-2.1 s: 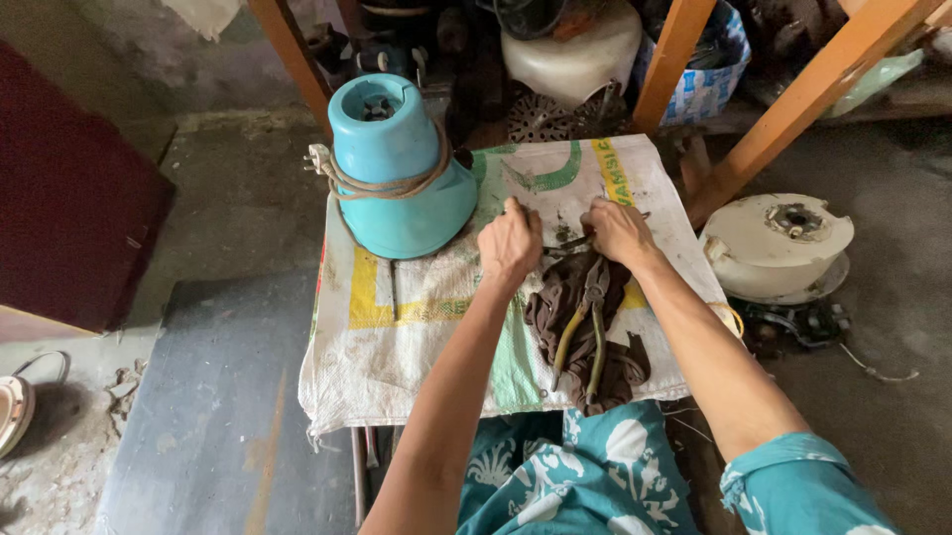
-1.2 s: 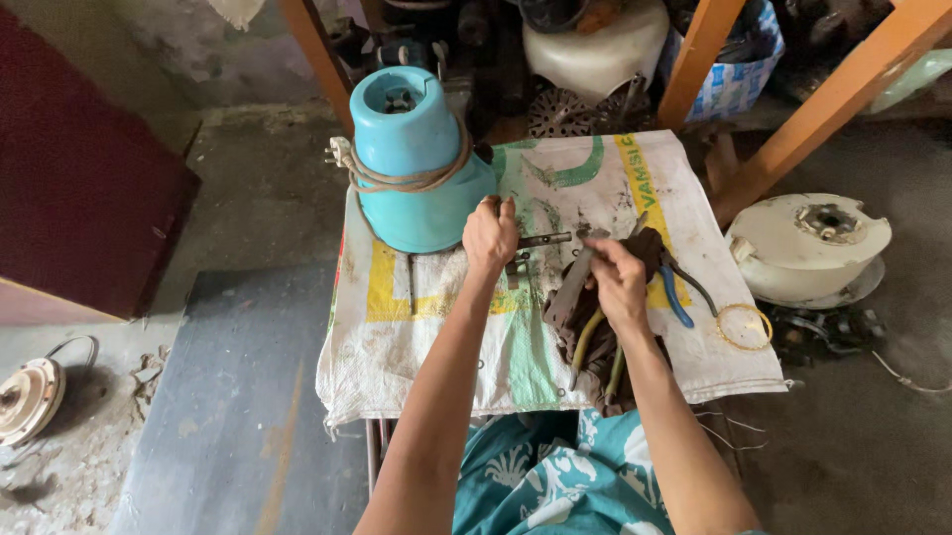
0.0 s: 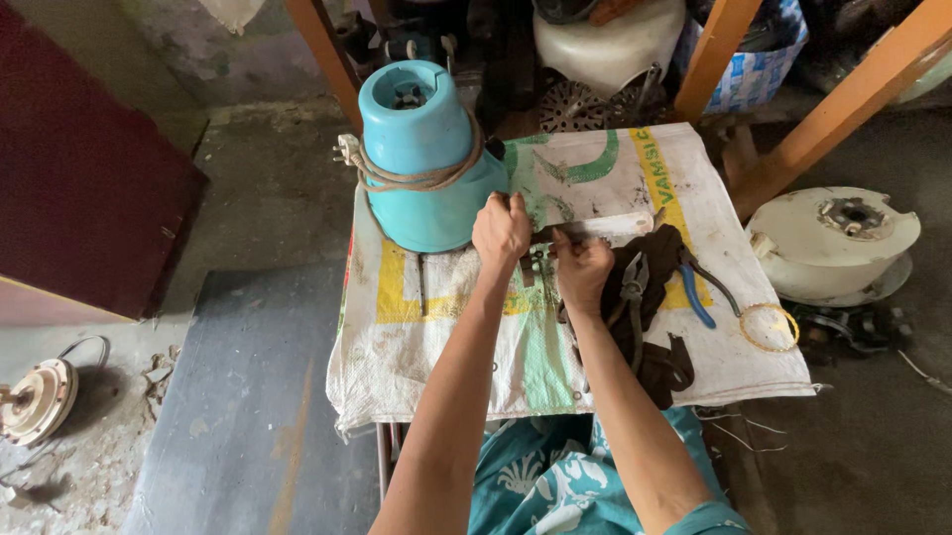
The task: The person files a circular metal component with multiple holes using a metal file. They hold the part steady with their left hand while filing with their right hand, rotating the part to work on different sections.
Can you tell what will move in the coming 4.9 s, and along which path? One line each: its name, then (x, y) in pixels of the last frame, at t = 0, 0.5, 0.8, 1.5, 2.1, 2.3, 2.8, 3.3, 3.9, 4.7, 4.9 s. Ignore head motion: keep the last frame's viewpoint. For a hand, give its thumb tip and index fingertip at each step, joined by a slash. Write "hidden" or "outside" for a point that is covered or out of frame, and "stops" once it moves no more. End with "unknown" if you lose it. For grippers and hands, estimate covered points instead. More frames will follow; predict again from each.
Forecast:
perforated round metal disc with shaft: (528, 248) (528, 247) (530, 249) (530, 250) (529, 250) (529, 252) (528, 255) (527, 269) stops
flat metal file: (601, 227) (602, 225) (601, 228) (612, 230) (612, 230) (603, 226) (617, 230) (629, 222) (627, 216) (613, 212) (602, 213)
left hand: (516, 193)/(505, 199) (521, 195)/(509, 197) (522, 193)/(513, 203) (520, 193)/(512, 200) (524, 194)/(512, 201) (524, 195)/(512, 203) (540, 233)/(505, 208) (571, 291)/(492, 233) (564, 296)/(492, 235) stops
right hand: (556, 232)/(559, 240) (558, 232)/(558, 237) (558, 234)/(557, 240) (570, 230)/(566, 243) (568, 232)/(564, 241) (560, 230)/(565, 255) (589, 234)/(582, 243) (577, 241)/(583, 236) (580, 230)/(583, 225) (571, 235)/(572, 234) (560, 243)/(566, 242)

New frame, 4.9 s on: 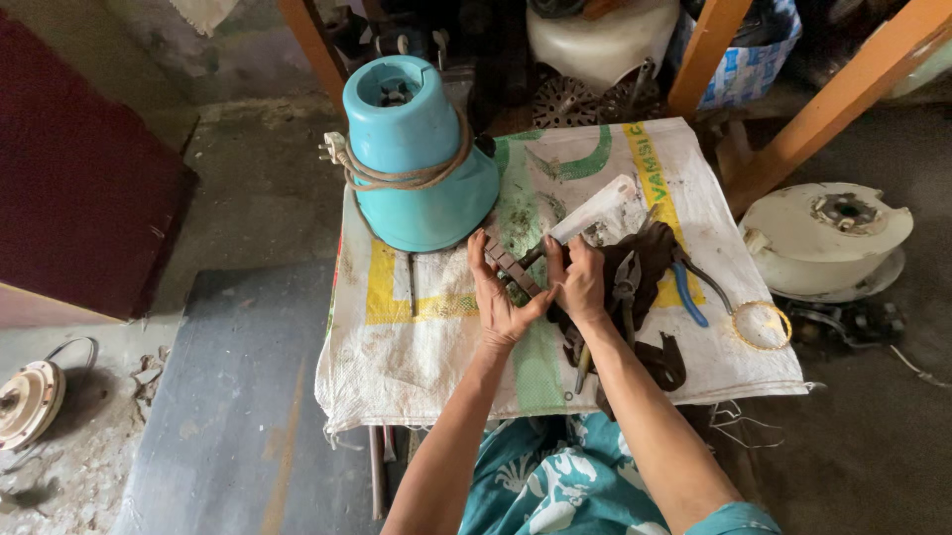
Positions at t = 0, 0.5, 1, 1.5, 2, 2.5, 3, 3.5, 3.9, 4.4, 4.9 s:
flat metal file: (592, 210) (608, 206) (609, 204) (597, 210) (585, 218) (575, 219) (594, 212) (594, 213) (585, 214) (582, 217) (589, 219)
right hand: (550, 241)/(557, 239) (562, 227)/(565, 238) (565, 226)/(563, 233) (553, 237)/(560, 244) (547, 241)/(548, 240) (539, 244)/(541, 243) (553, 234)/(551, 232) (549, 242)/(551, 246) (549, 246)/(547, 250) stops

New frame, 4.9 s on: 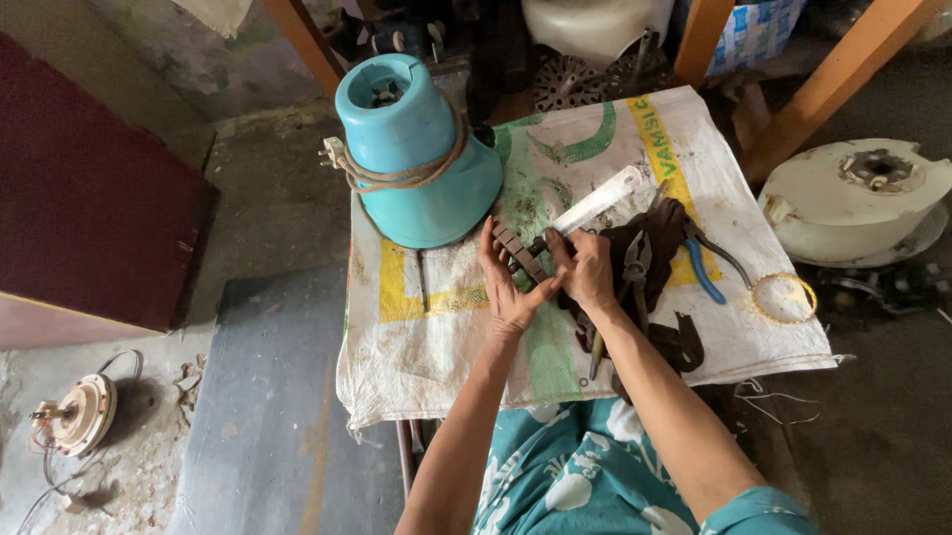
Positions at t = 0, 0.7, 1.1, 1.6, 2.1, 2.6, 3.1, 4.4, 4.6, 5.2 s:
perforated round metal disc with shaft: (522, 257) (524, 254) (532, 259) (526, 255) (529, 258) (521, 251) (519, 246) (537, 239) (537, 240) (544, 243)
flat metal file: (593, 202) (598, 203) (616, 204) (605, 207) (613, 207) (602, 209) (636, 210) (623, 212) stops
left hand: (559, 282)/(488, 221) (565, 280)/(492, 218) (569, 283)/(498, 218) (564, 280)/(491, 218) (569, 283)/(496, 218) (559, 277)/(489, 215) (508, 231)/(486, 195) (525, 201)/(533, 210) (524, 193)/(534, 206) (537, 175)/(528, 211)
right hand: (547, 232)/(553, 244) (552, 234)/(554, 248) (571, 215)/(573, 240) (555, 234)/(556, 249) (563, 223)/(561, 231) (550, 228)/(562, 255) (582, 228)/(576, 236) (573, 223)/(580, 237) (570, 226)/(574, 238) (573, 225)/(574, 243)

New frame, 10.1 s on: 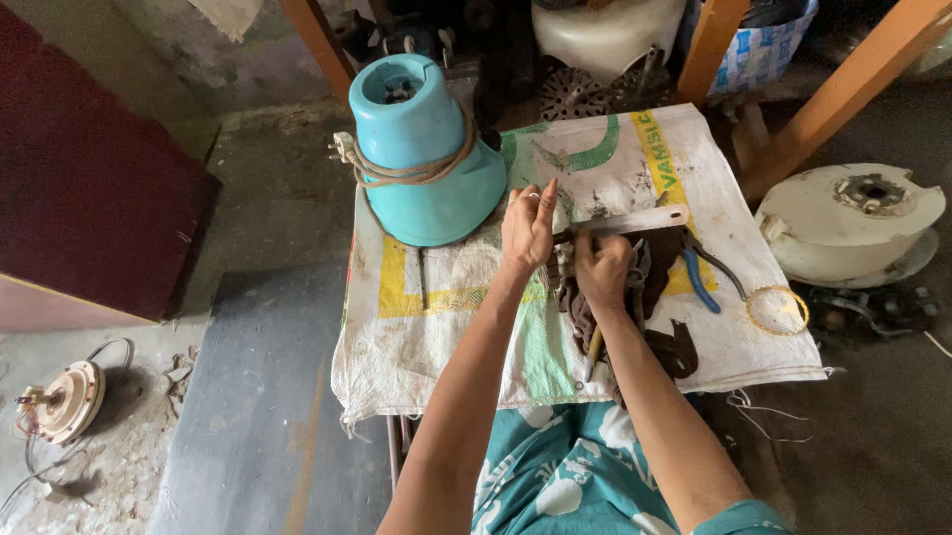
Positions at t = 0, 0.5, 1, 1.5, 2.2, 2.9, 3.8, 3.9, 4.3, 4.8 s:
perforated round metal disc with shaft: (553, 251) (551, 251) (533, 244) (540, 247) stops
flat metal file: (629, 221) (621, 222) (640, 236) (627, 232) (613, 226) (602, 227) (608, 240) (616, 247) (607, 238) (608, 243)
left hand: (555, 184)/(539, 220) (552, 187)/(544, 216) (512, 170)/(518, 212) (530, 199)/(514, 187) (534, 197)/(529, 197) stops
right hand: (582, 232)/(587, 260) (571, 235)/(584, 262) (590, 228)/(585, 232) (576, 239)/(576, 237) (562, 235)/(559, 240) (554, 239)/(557, 252) (581, 233)/(581, 222) (580, 229)/(590, 215) (557, 240)/(580, 219) (558, 239)/(578, 219)

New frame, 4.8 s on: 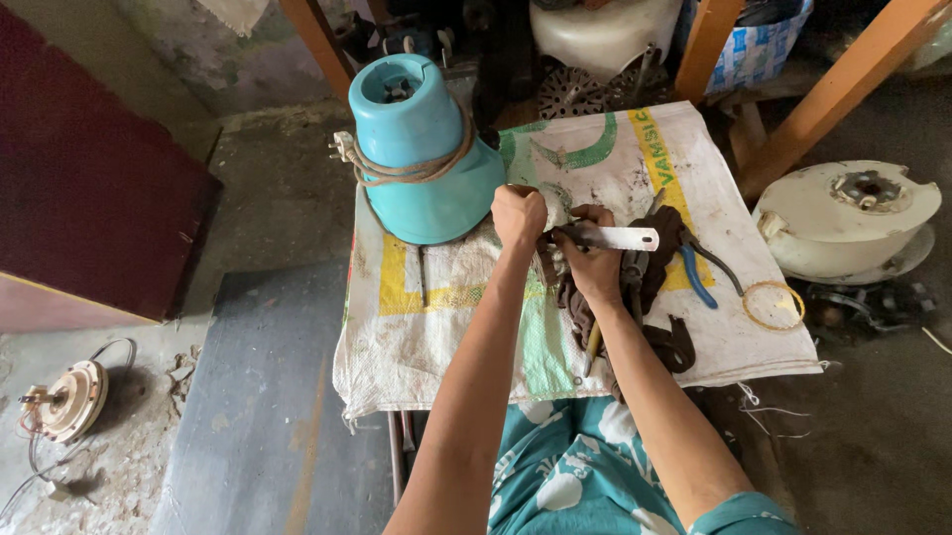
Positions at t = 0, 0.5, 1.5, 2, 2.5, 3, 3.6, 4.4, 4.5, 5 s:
flat metal file: (607, 238) (606, 242) (632, 242) (657, 235) (660, 234) (617, 230) (605, 208) (603, 214) stops
left hand: (530, 196)/(527, 193) (526, 196)/(524, 193) (526, 199)/(528, 191) (524, 206)/(503, 218) (499, 207)/(504, 204) (498, 224)/(491, 213) (500, 225)/(491, 214) (494, 228)/(493, 217) stops
right hand: (558, 234)/(577, 214) (556, 244)/(570, 213) (582, 227)/(587, 210) (618, 215)/(623, 205) (626, 211)/(626, 205) (567, 228)/(569, 227) (562, 213)/(560, 220) (564, 223)/(560, 229) (561, 220)/(557, 227) (557, 228)/(560, 225)

